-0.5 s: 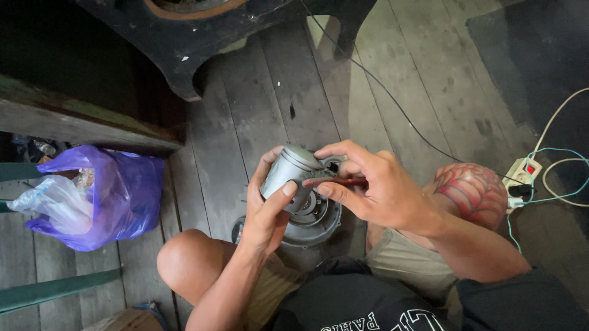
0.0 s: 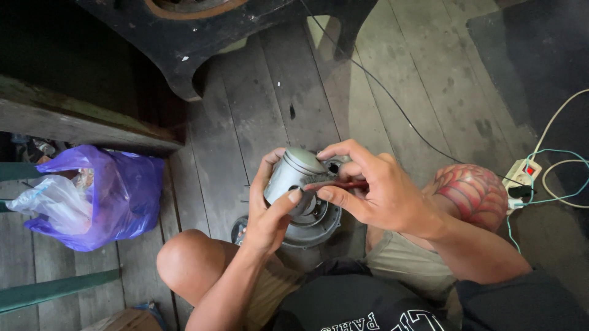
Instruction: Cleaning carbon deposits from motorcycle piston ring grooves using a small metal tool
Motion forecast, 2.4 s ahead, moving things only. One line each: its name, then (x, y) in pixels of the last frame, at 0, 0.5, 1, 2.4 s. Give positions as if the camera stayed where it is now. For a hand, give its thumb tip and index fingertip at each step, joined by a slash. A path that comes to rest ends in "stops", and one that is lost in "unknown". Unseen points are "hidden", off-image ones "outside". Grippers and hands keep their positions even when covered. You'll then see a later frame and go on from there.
silver motorcycle piston: (294, 179) (297, 183) (305, 190) (292, 186)
left hand: (297, 192)/(291, 156) (311, 198)/(283, 154) (320, 205)/(292, 171) (308, 205)/(279, 165)
right hand: (321, 191)/(321, 161) (320, 194)/(309, 154) (321, 197)/(302, 153) (319, 197)/(309, 161)

